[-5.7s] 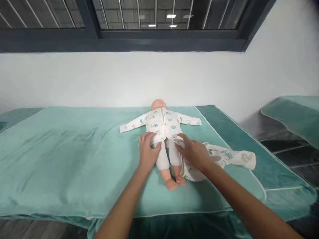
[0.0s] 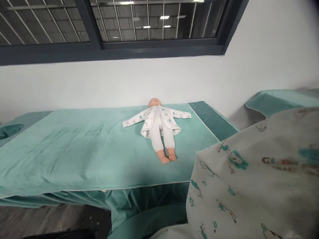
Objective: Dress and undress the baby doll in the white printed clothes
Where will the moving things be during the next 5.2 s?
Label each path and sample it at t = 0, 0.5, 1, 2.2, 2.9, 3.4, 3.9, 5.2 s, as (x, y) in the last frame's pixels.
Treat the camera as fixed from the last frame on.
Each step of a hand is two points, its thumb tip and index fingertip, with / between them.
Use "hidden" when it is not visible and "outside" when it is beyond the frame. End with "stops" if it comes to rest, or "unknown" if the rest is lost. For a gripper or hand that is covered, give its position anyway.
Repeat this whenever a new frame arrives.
white printed baby pants: hidden hidden (181, 141) (152, 135) (156, 134) (162, 137) (171, 162) (169, 153)

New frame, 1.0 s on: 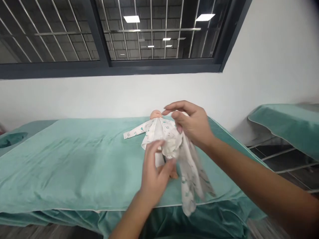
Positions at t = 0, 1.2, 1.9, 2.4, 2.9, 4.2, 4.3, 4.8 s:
white printed baby pants: (185, 163) (155, 152) (159, 150) (165, 154) (175, 181) (172, 171) (169, 165) (174, 158)
left hand: (173, 153)/(167, 140) (163, 137)/(163, 134) (160, 140)/(161, 138) (168, 144)/(169, 143) (175, 171)/(175, 171) (176, 164)/(177, 158) (174, 154)/(174, 152) (175, 148)/(174, 144)
right hand: (171, 110)/(168, 110) (160, 125)/(159, 130) (163, 128)/(156, 131) (171, 133)/(164, 134) (177, 172)/(175, 166) (179, 156)/(178, 155) (179, 154)/(178, 151) (180, 144)/(175, 143)

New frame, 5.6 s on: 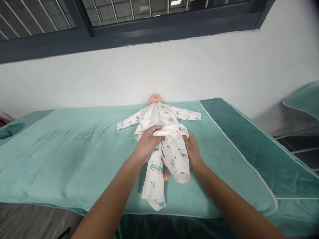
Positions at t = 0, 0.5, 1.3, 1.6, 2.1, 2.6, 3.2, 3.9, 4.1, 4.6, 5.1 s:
white printed baby pants: (168, 154) (163, 151) (159, 152) (160, 157) (160, 161) (162, 153) (165, 163) (165, 161) (169, 164) (171, 174) (166, 173)
left hand: (165, 138)/(167, 131) (159, 133)/(157, 130) (156, 137)/(154, 135) (150, 131)/(148, 135) (147, 137)/(143, 135) (153, 136)/(152, 135) (157, 145)/(156, 145) (158, 145)/(160, 151) (163, 155)/(166, 160) (166, 182)/(166, 180) (156, 184)/(155, 188)
right hand: (182, 135)/(179, 135) (174, 134)/(176, 134) (155, 123)/(159, 130) (150, 138)/(151, 137) (150, 149)/(149, 141) (152, 131)/(152, 132) (158, 144)/(155, 143) (154, 141)/(157, 142) (157, 148)/(155, 149) (163, 152)/(160, 154) (161, 161)/(167, 156)

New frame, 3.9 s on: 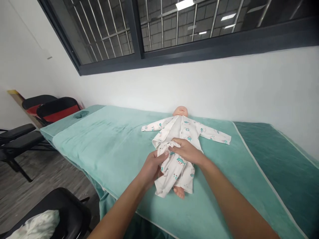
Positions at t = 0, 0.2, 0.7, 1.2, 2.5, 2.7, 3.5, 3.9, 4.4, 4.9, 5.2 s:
white printed baby pants: (174, 169) (178, 175) (177, 185) (173, 183) (169, 167) (168, 168) (172, 161) stops
white printed baby shirt: (180, 130) (180, 130) (180, 130) (180, 130) (180, 130) (180, 130) (180, 130) (180, 130) (180, 130) (176, 126) (174, 125)
left hand: (171, 151)/(172, 157) (173, 161)/(174, 168) (169, 186)/(171, 187) (161, 186)/(160, 190) (157, 145)/(160, 143) (158, 144)/(159, 142) (160, 137)/(162, 134) (155, 138)/(156, 133) (161, 138)/(162, 132) (168, 134)/(167, 125) (164, 135)/(163, 123)
right hand: (169, 147)/(172, 149) (170, 155)/(168, 155) (175, 161)/(172, 161) (171, 168)/(178, 165) (170, 146)/(173, 148) (167, 157)/(167, 148) (174, 142)/(177, 143) (170, 142)/(171, 144) (184, 145)/(185, 138) (180, 140)/(183, 137) (182, 135)/(183, 136)

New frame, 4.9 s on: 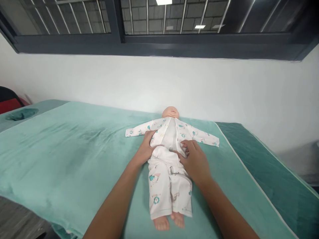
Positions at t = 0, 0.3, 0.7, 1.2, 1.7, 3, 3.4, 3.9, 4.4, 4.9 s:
white printed baby shirt: (171, 133) (169, 132) (169, 132) (169, 136) (170, 137) (170, 136) (173, 132) (176, 122) stops
left hand: (161, 144)/(160, 131) (156, 144)/(154, 129) (149, 147)/(156, 135) (134, 132)/(137, 131) (128, 136)/(130, 139) (145, 121)/(145, 122) (152, 132)/(153, 130) (148, 151)/(149, 156) (151, 158)/(150, 156) (158, 149)/(155, 152)
right hand: (176, 150)/(180, 145) (178, 144)/(179, 144) (184, 141)/(183, 143) (192, 140)/(191, 143) (216, 144)/(216, 145) (190, 128)/(187, 124) (163, 149)/(172, 155) (182, 166)/(187, 162) (176, 156)/(183, 160) (180, 139)/(182, 144)

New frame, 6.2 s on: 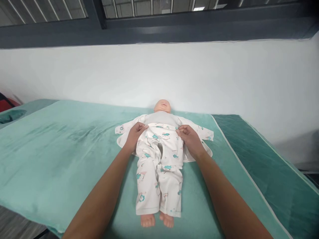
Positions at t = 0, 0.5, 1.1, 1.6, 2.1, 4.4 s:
white printed baby pants: (160, 166) (161, 166) (166, 166) (164, 163) (165, 163) (166, 167)
left hand: (149, 127)/(146, 130) (150, 130)/(145, 137) (148, 129)/(152, 129) (148, 126)/(155, 126) (148, 130)/(153, 128) (153, 135)/(153, 127)
right hand: (178, 131)/(180, 130) (182, 143)/(180, 140) (175, 140)/(174, 131) (176, 139)/(174, 130) (178, 136)/(175, 130) (174, 135)/(173, 128)

